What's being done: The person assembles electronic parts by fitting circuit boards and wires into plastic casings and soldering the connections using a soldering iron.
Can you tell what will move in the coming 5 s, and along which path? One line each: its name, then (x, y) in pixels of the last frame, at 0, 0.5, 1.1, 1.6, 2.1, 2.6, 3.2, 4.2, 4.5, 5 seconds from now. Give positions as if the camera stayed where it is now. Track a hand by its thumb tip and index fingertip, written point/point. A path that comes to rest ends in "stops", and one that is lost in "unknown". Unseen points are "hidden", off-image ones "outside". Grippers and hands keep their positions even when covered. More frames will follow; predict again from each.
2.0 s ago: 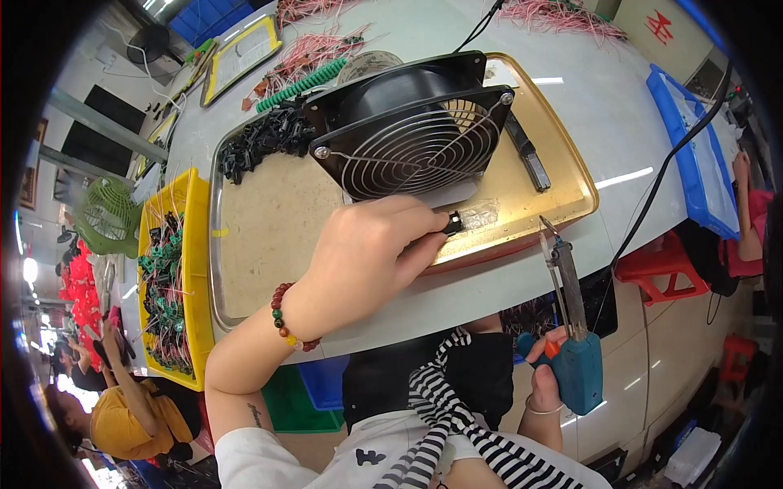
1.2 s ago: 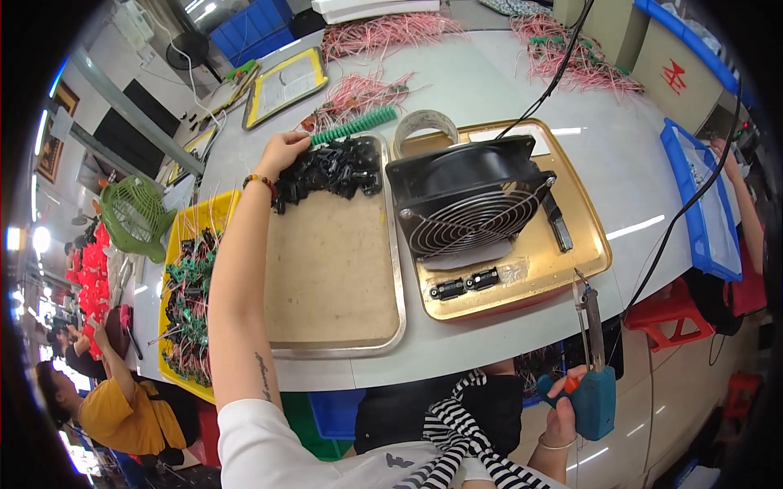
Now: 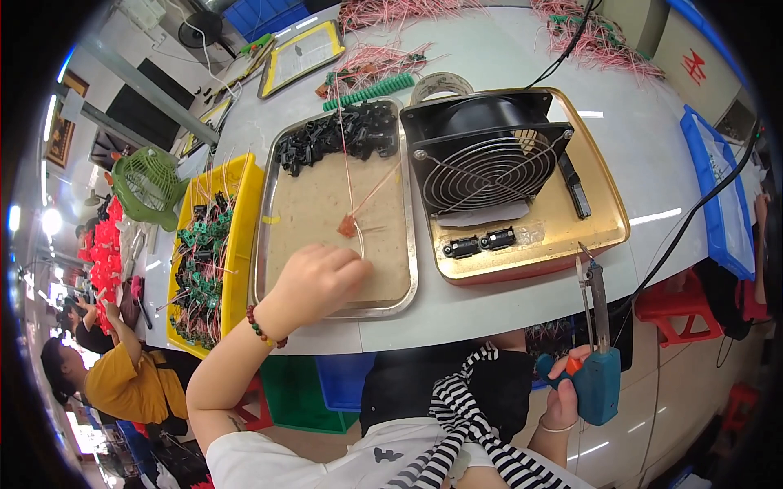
green circuit board with wires and speaker: (349, 226) (223, 46) (226, 85) (330, 268) (332, 266) (366, 271) (444, 248) (426, 264) (420, 265) (418, 253)
left hand: (355, 278)/(360, 272) (222, 53)/(222, 53) (215, 65)/(215, 63) (335, 295)/(339, 282) (336, 276)/(332, 271) (354, 291)/(352, 289) (467, 257)/(472, 252) (448, 284)/(456, 262) (442, 282)/(462, 262) (439, 264)/(439, 255)
right hand: (563, 381)/(586, 346) (564, 384)/(584, 351) (564, 382)/(586, 350) (564, 379)/(582, 347) (568, 381)/(586, 349) (568, 379)/(589, 348) (565, 384)/(590, 349) (554, 386)/(585, 354) (551, 390)/(582, 356) (549, 389)/(572, 360)

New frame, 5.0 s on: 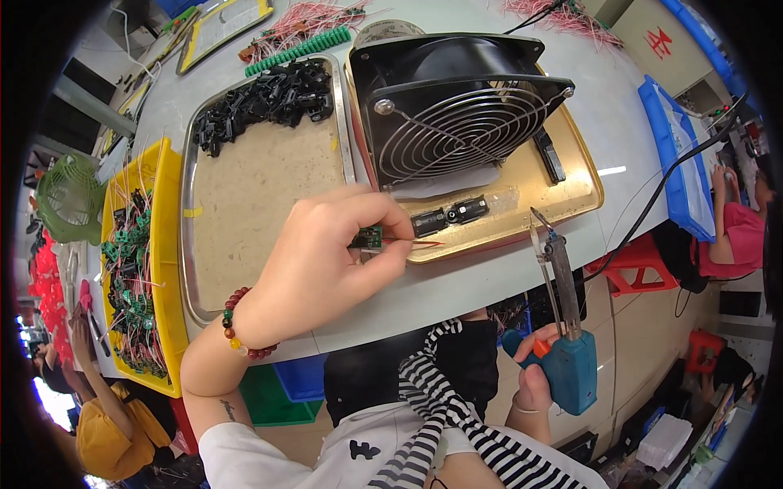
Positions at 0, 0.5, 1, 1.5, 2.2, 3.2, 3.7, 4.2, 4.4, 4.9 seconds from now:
teal soldering gun: (569, 346) (558, 349) (537, 355) (530, 352) (534, 346) (542, 348) (546, 348) (548, 348) (547, 349) (528, 352)
green circuit board with wires and speaker: (367, 237) (365, 232) (368, 226) (371, 233) hidden (374, 232) (374, 233) (370, 215) (365, 215) (368, 189)
left hand: (395, 248)/(394, 236) (405, 248)/(404, 238) (401, 218)/(394, 211) (399, 221)/(394, 213) unknown
right hand: (529, 366)/(546, 332) (515, 370)/(532, 335) (499, 371)/(514, 347) (489, 373)/(507, 353) (492, 370)/(507, 352) (498, 374)/(514, 339) (498, 376)/(518, 337) (500, 375)/(520, 336) (501, 376)/(517, 339) (493, 372)/(508, 352)

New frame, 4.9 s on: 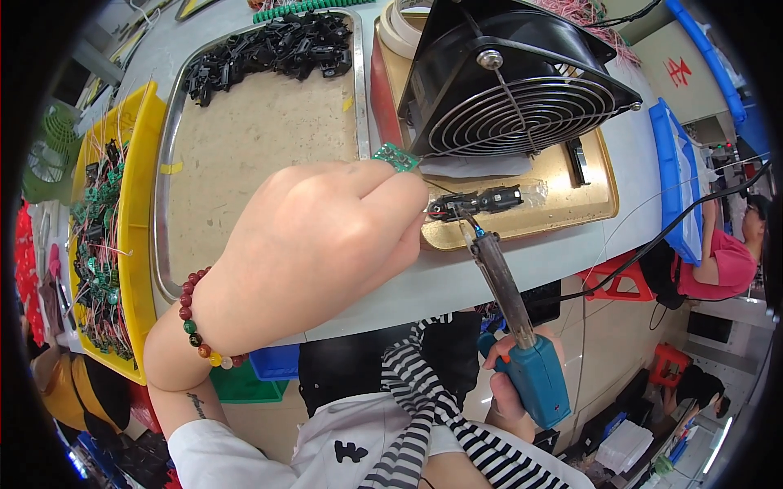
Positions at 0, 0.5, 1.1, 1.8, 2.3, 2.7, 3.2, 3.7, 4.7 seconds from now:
teal soldering gun: (531, 352) (528, 347) (530, 346) (540, 355) (546, 351) (548, 348) (559, 332) (561, 313) (563, 321)
black plastic casing: (454, 207) (454, 207) (454, 207) (454, 207) (454, 207) (454, 207) (464, 212) (67, 124) hidden
green circuit board with wires and speaker: (396, 158) (399, 157) (396, 155) hidden hidden (412, 150) (234, 89) (118, 79) hidden
right hand: (494, 370)/(510, 351) (488, 367)/(508, 345) (491, 365)/(508, 346) (497, 375)/(515, 347) (504, 372)/(520, 337) (506, 369)/(522, 334) (526, 360)/(541, 320) (530, 343)/(540, 304) (529, 347)/(539, 309)

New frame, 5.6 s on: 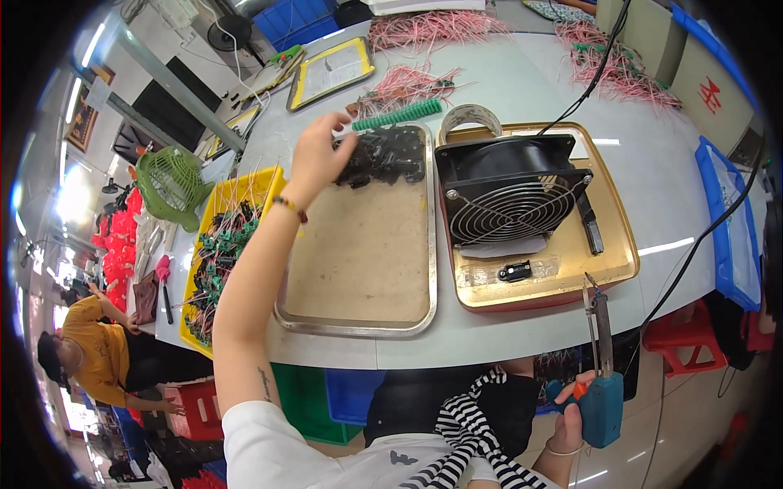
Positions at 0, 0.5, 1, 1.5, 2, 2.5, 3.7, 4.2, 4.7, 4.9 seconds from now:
teal soldering gun: (602, 384) (602, 383) (602, 375) (601, 388) (601, 387) (602, 387) (600, 395) (590, 399) (576, 393) (578, 393)
green circuit board with wires and speaker: hidden (349, 115) (342, 232) (369, 276) (360, 282) (401, 303) (466, 276) (472, 279) hidden hidden
left hand: (354, 140)/(348, 127) (336, 117)/(339, 122) (335, 236)/(324, 242) (364, 300)/(368, 290) (363, 297)/(360, 290) (428, 330)/(412, 324) (483, 283)/(476, 278) (490, 270)/(490, 266) stops
right hand: (567, 407)/(597, 370) (571, 407)/(596, 376) (569, 399)/(604, 359) (567, 408)/(590, 376) (569, 408)/(590, 374) (569, 407)/(590, 374) (560, 413)/(588, 383) (548, 416)/(569, 389) (538, 407)/(554, 393) (539, 407)/(553, 394)

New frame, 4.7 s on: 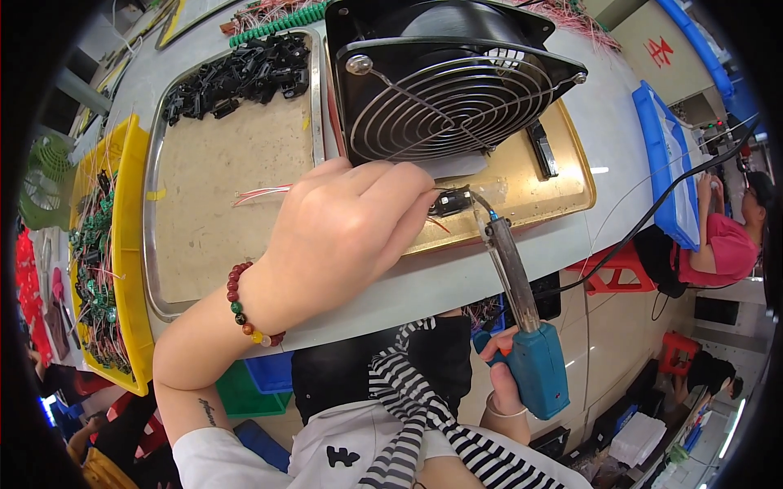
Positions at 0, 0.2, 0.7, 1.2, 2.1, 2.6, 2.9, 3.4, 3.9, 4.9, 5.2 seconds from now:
green circuit board with wires and speaker: hidden hidden hidden hidden hidden hidden hidden (408, 161) (389, 164) stops
left hand: (421, 197)/(413, 196) (421, 199)/(413, 198) (415, 203)/(414, 198) (414, 202)/(420, 194) (410, 207)/(418, 198) (417, 205)/(424, 195) (401, 232)/(420, 214) (395, 234)/(421, 203) (393, 217)/(403, 206) (403, 227)/(411, 205) (405, 226)/(414, 203)
right hand: (491, 362)/(506, 342) (491, 360)/(505, 343) (491, 363)/(504, 338) (491, 364)/(506, 336) (497, 370)/(520, 326) (497, 371)/(519, 326) (501, 371)/(523, 327) (500, 373)/(517, 330) (491, 363)/(507, 341) (488, 358)/(505, 344) (496, 367)/(512, 335)

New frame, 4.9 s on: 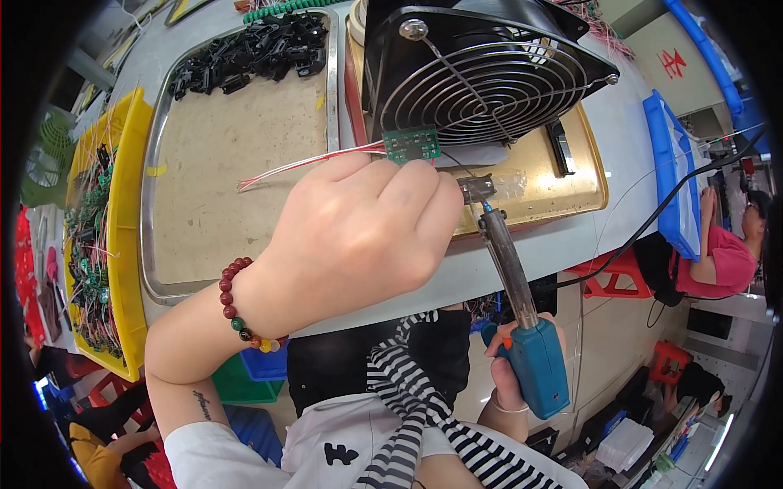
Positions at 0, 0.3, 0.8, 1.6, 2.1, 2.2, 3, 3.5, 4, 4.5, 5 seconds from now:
teal soldering gun: (533, 339) (544, 346) (542, 344) (546, 333) (550, 314) (548, 313) (542, 311) (553, 331) (554, 331) (551, 335) (552, 339)
black plastic casing: (475, 189) (475, 189) (475, 189) (468, 199) (88, 114) (84, 100) hidden hidden hidden hidden hidden
green circuit board with wires and speaker: (411, 145) (414, 147) (411, 146) (119, 115) hidden hidden hidden hidden hidden hidden hidden
black plastic casing: hidden hidden hidden hidden hidden hidden hidden (237, 85) (283, 134) (300, 175) (282, 170)
left hand: (419, 215)/(430, 191) (421, 214)/(434, 189) (420, 214)/(434, 189) (426, 251)/(414, 226) unknown
right hand: (493, 354)/(511, 341) (501, 364)/(518, 331) (501, 365)/(519, 328) (514, 360)/(529, 321) (519, 344)/(533, 300) (518, 344)/(533, 301) (510, 342)/(533, 298) (515, 352)/(537, 309) (522, 353)/(540, 319) (520, 354)/(533, 320) (522, 355)/(534, 322)

